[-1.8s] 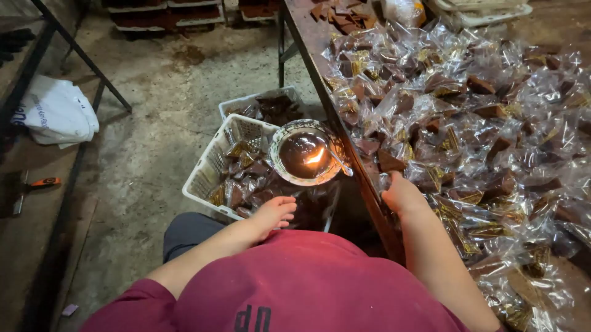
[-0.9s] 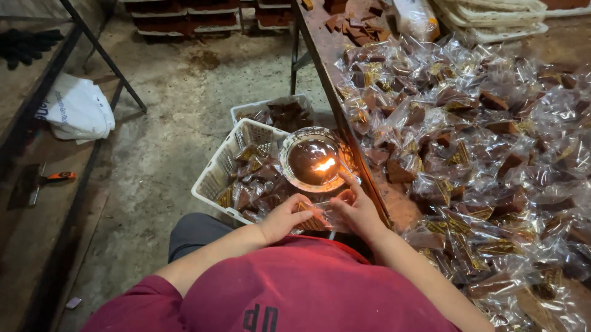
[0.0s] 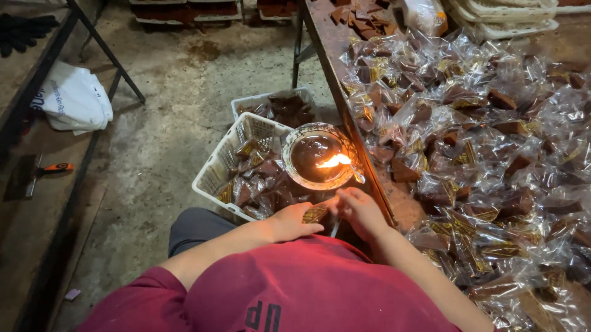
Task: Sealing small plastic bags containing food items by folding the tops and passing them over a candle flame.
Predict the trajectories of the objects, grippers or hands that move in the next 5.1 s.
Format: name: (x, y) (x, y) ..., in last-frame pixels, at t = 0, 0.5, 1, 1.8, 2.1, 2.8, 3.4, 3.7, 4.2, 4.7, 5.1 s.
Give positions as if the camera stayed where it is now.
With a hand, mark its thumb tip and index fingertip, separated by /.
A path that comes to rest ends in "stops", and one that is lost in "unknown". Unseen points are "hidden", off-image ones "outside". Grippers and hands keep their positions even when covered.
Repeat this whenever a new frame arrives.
clear bag of brown food with gold label: (316, 213) (320, 206) (307, 196) (315, 209) (307, 216) hidden hidden hidden hidden hidden hidden
brown triangular food piece: (404, 171) (404, 171) (404, 171) (404, 171) (404, 171) (393, 171) (394, 166) (399, 163) (387, 165) (558, 88) hidden
left hand: (321, 229)/(314, 215) (322, 216)/(319, 212) (309, 189)/(314, 200) (316, 210)/(312, 188) (311, 202)/(310, 198) (300, 206)/(295, 202) (298, 211)/(291, 226) (262, 234)/(254, 244) (243, 212)/(239, 222) (238, 210)/(234, 220) (238, 209)/(235, 220)
right hand: (337, 191)/(341, 199) (345, 177)/(342, 180) (362, 175)/(356, 172) (317, 212)/(325, 221) (350, 176)/(350, 183) (388, 172)/(399, 173) (403, 167)/(399, 161) (405, 168)/(412, 157) (402, 172)/(401, 160) (576, 146)/(561, 136) (489, 176)/(510, 171)

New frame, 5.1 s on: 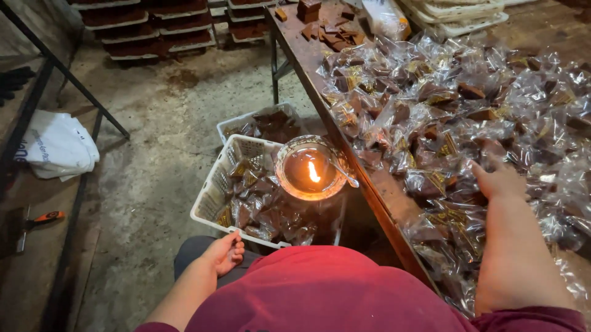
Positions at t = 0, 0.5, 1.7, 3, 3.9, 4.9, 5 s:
clear bag of brown food with gold label: (425, 184) (416, 185) (358, 164) (307, 209) (313, 220) (313, 204) (312, 203)
left hand: (239, 229)/(237, 240) (244, 228)/(242, 239) (308, 199)/(320, 190) (302, 209)/(293, 197) (303, 212)/(301, 212) (316, 199)/(321, 205) (315, 197)/(320, 204)
right hand: (471, 160)/(490, 152) (423, 180)/(433, 170) (362, 162)/(371, 137) (319, 204)/(320, 197) (318, 212)/(329, 174) (349, 178)/(348, 186) (349, 179)/(347, 185)

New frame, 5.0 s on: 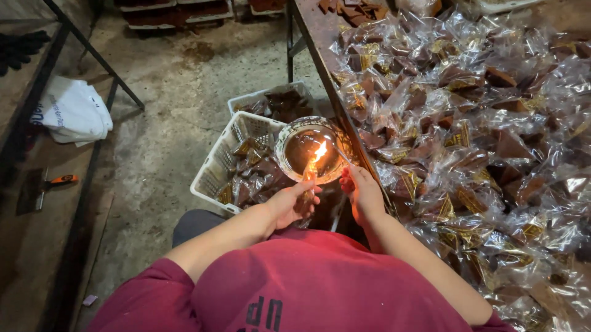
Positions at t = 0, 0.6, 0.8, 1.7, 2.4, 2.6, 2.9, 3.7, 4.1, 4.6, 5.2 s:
clear bag of brown food with gold label: (307, 188) (305, 204) (304, 203) hidden hidden hidden hidden hidden hidden hidden hidden
clear bag of brown food with gold label: (403, 181) (403, 181) (403, 181) (384, 160) (306, 196) (304, 200) (307, 201) (303, 195) (306, 197) (307, 200) (307, 193)
left hand: (313, 182)/(319, 190) (306, 204)/(302, 190) (306, 204)/(299, 185) (300, 200)/(300, 188) (301, 195)/(298, 184) (298, 192)/(295, 181) (288, 186)/(304, 180) (303, 203)/(300, 189) (303, 205)/(300, 189) (303, 210)/(301, 192) (301, 197)/(297, 187)
right hand: (351, 166)/(349, 172) (318, 188)/(324, 192) (314, 203)/(320, 208) (396, 151)/(396, 160) (322, 188)/(328, 188) (313, 216)/(321, 165) (323, 196)/(323, 195) (319, 193)/(323, 187) (318, 205)/(322, 197) (325, 200)/(328, 189) (324, 195)/(329, 166)

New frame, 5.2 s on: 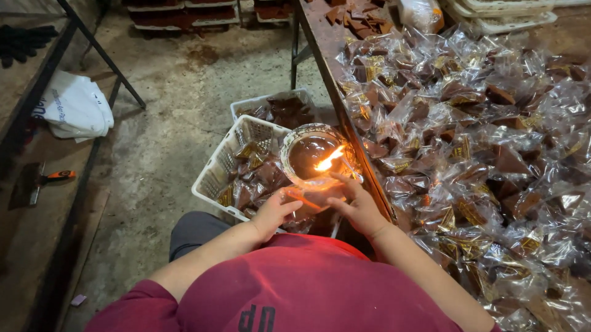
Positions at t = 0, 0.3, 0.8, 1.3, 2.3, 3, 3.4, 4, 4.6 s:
clear bag of brown food with gold label: hidden hidden hidden hidden hidden (402, 180) (398, 186) (311, 224) (310, 207)
left hand: (305, 202)/(301, 192) (304, 205)/(303, 206) (301, 198)/(298, 195) (322, 212)/(317, 212) (316, 211)/(310, 196) (290, 201)/(289, 196) (290, 203)/(289, 198) (316, 222)/(313, 212) (301, 201)/(300, 196)
right hand: (328, 201)/(334, 172) (335, 192)/(352, 156) (327, 202)/(333, 205) (358, 176)/(354, 181) (318, 210)/(322, 217) (386, 184)/(396, 175) (378, 176)/(392, 180) (317, 228)/(313, 219) (335, 190)/(334, 195)

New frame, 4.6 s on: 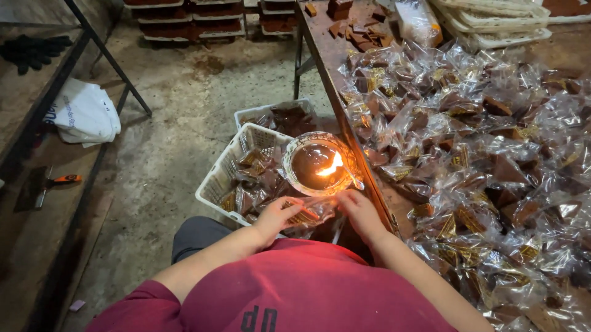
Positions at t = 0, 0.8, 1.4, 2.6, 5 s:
left hand: (303, 206)/(302, 201) (308, 213)/(308, 213) (313, 222)/(309, 211) (308, 201)/(312, 213) (256, 207)/(256, 209)
right hand: (336, 195)/(335, 200) (320, 214)/(337, 173) (319, 209)/(326, 219) (353, 181)/(349, 177) unknown

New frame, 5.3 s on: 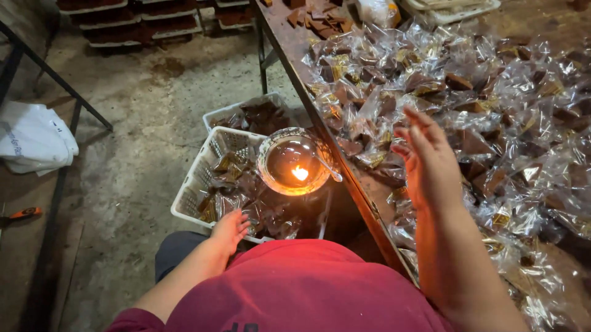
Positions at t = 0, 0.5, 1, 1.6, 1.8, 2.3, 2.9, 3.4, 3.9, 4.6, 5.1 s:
clear bag of brown food with gold label: hidden (399, 158) (349, 163) (295, 215) (291, 220) (302, 214) (293, 201) (298, 208) (257, 206) hidden hidden
clear bag of brown food with gold label: hidden hidden hidden (387, 174) (387, 174) (387, 174) (387, 174) (387, 174) (382, 172) (372, 167) (279, 204)
left hand: (240, 210)/(239, 209) (272, 189)/(279, 186) (274, 189)/(294, 200) (291, 212)/(287, 208) (292, 208)/(286, 210) (310, 228)/(302, 214) (301, 195)/(305, 200) (299, 208)/(293, 197) (253, 195)/(242, 198) (280, 203)/(281, 193) (277, 202)/(273, 197)
right hand: (410, 140)/(418, 111) (400, 154)/(414, 145) (353, 172)/(352, 175) (307, 199)/(311, 177) (297, 212)/(295, 200) (315, 185)/(316, 195) (330, 175)/(326, 178) (306, 195)/(306, 199) (359, 172)/(361, 168) (367, 158)/(381, 155) (316, 185)/(312, 191)

